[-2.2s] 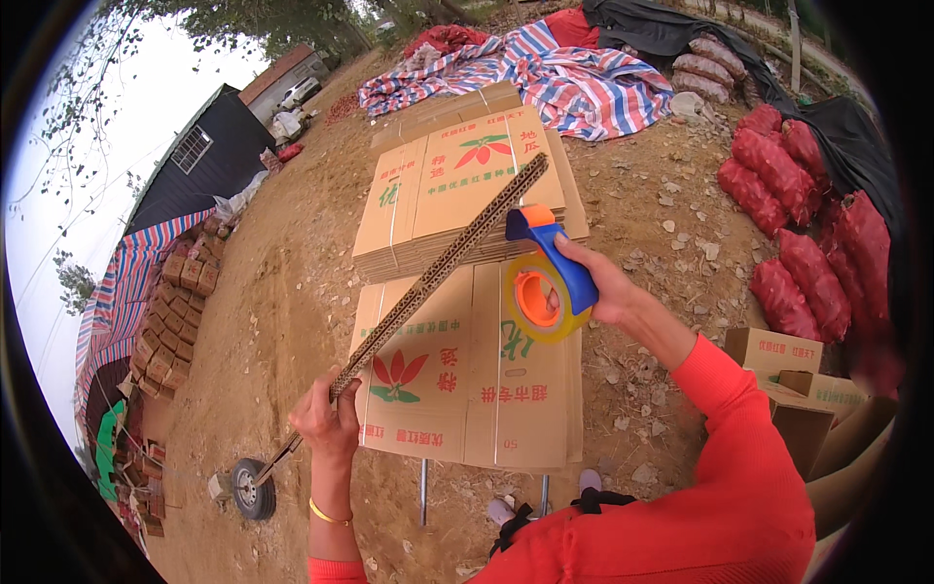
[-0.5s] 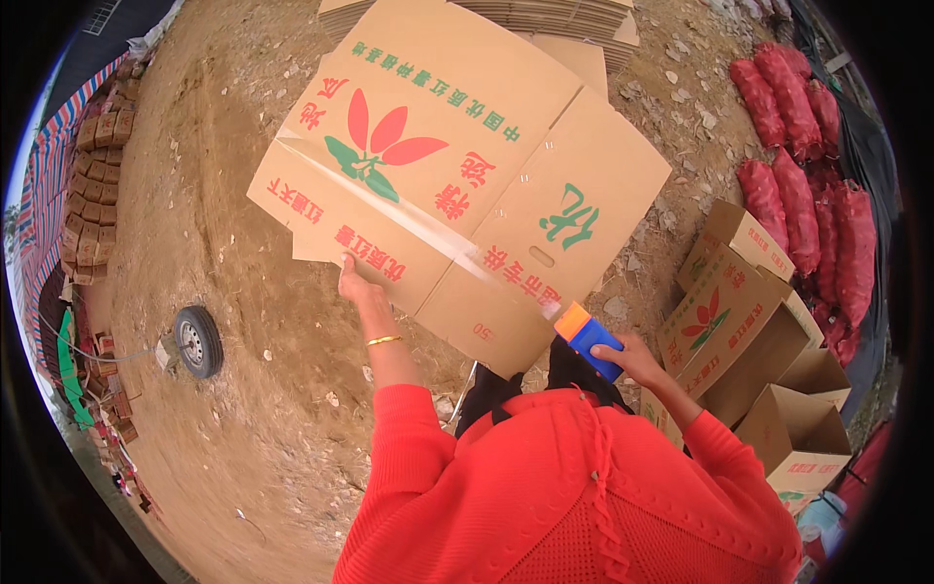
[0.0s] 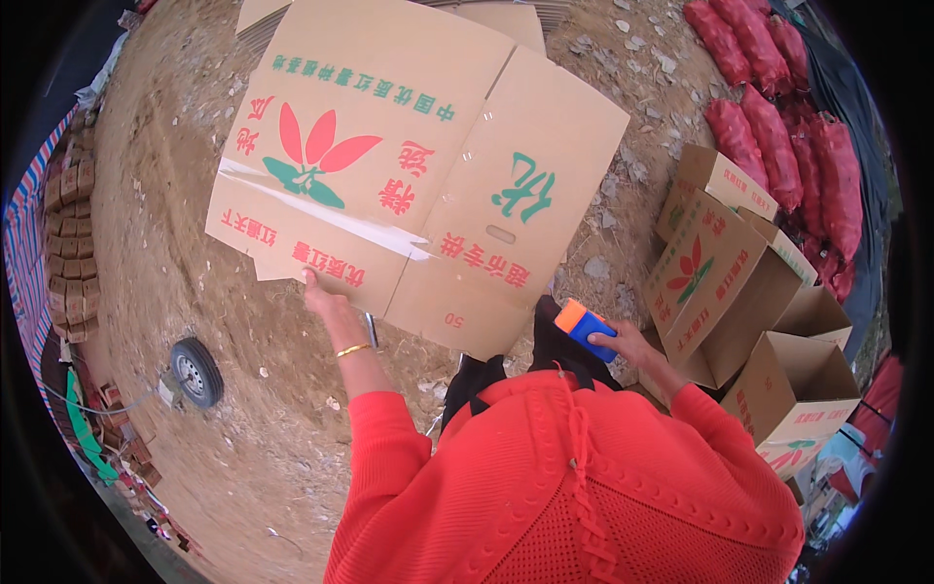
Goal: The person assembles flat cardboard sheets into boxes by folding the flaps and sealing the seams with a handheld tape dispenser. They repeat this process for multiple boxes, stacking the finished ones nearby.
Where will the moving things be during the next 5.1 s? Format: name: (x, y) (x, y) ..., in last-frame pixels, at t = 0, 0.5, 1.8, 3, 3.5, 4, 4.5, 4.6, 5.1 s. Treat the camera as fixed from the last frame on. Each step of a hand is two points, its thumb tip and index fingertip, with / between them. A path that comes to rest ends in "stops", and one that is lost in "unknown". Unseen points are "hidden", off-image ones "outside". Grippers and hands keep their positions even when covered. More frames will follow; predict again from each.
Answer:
printed brown cardboard box: (416, 175) (410, 169) (413, 186) (422, 200) (418, 202) (417, 184) (420, 180) (423, 182) (407, 196)
blue and orange tape dispenser: (587, 330) (577, 318) (589, 320) (538, 313) (535, 316) hidden hidden hidden (534, 245)
left hand: (305, 266)/(316, 265) (305, 268)/(314, 267) (300, 183)/(270, 188) (429, 324)/(413, 327) (426, 331)/(408, 334) (444, 320)/(433, 319) (442, 323)/(432, 319) (443, 323)/(434, 321) (376, 357)/(382, 352)
right hand: (592, 337)/(594, 336) (580, 325)/(586, 322) (584, 324)/(597, 324) (544, 330)/(542, 312) (536, 330)/(539, 321) (496, 313)/(498, 305) (497, 273)/(480, 282) (488, 276)/(473, 283) (493, 286)/(497, 265)

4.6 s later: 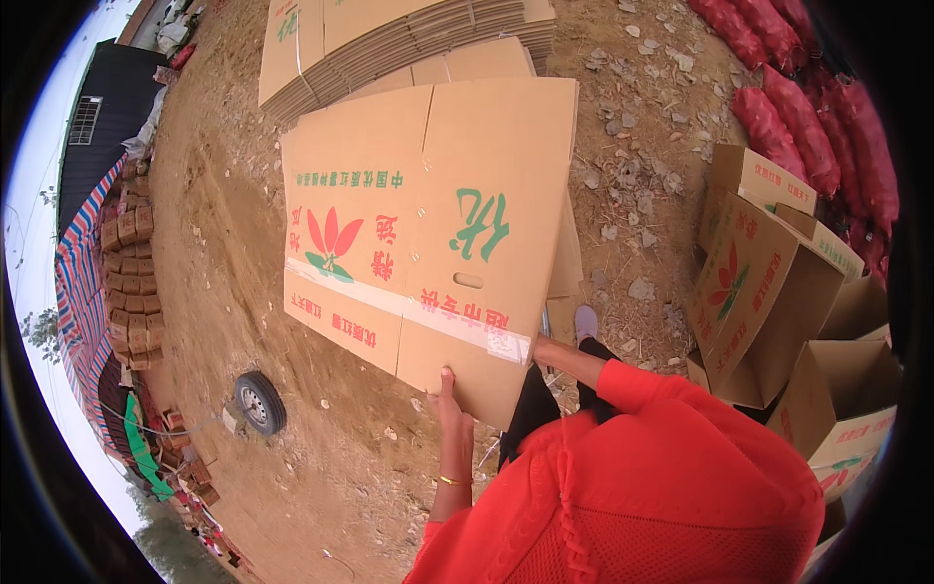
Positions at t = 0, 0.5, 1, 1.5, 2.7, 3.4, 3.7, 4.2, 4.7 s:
printed brown cardboard box: (420, 237) (404, 253) (382, 262) (365, 266) (337, 365) (320, 467) (314, 500) (285, 516) (332, 555)
blue and orange tape dispenser: hidden (528, 287) (522, 223) (510, 141) (502, 143) stops
left hand: (446, 368)/(441, 365) (382, 399)/(391, 394) (368, 402)/(377, 398) (377, 386)/(387, 386) (192, 263)/(160, 238) (292, 439)/(188, 411) (268, 477)/(174, 449) (287, 557)/(216, 534) (350, 574)/(312, 570)
right hand: (489, 321)/(480, 327) (492, 332)/(495, 310) (508, 117)/(495, 125) (440, 217)/(427, 190) (511, 442)/(484, 373) (449, 534)/(415, 421) (395, 537)/(357, 457) (269, 443)/(269, 396) (285, 538)/(284, 530)

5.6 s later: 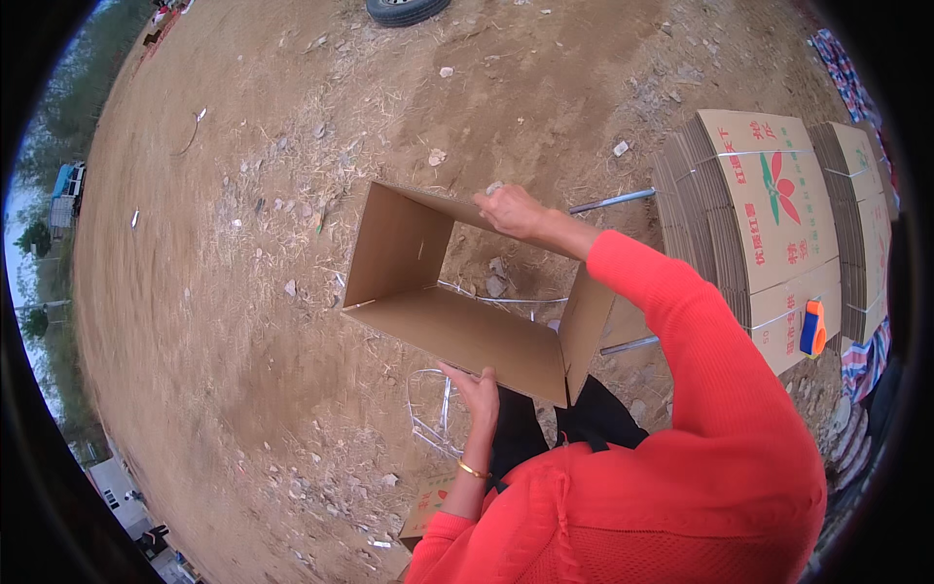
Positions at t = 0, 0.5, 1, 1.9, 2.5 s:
printed brown cardboard box: (474, 292) (460, 314) (470, 298) (482, 314) (486, 317)
left hand: (488, 367)/(437, 359) (453, 369)/(430, 385) (391, 348)/(381, 343) (442, 350)/(420, 321) (444, 358)/(436, 325)
right hand: (485, 213)/(487, 205) (465, 261)/(459, 259) (528, 233)/(512, 197) (546, 295)/(559, 261) (530, 310)/(535, 275)

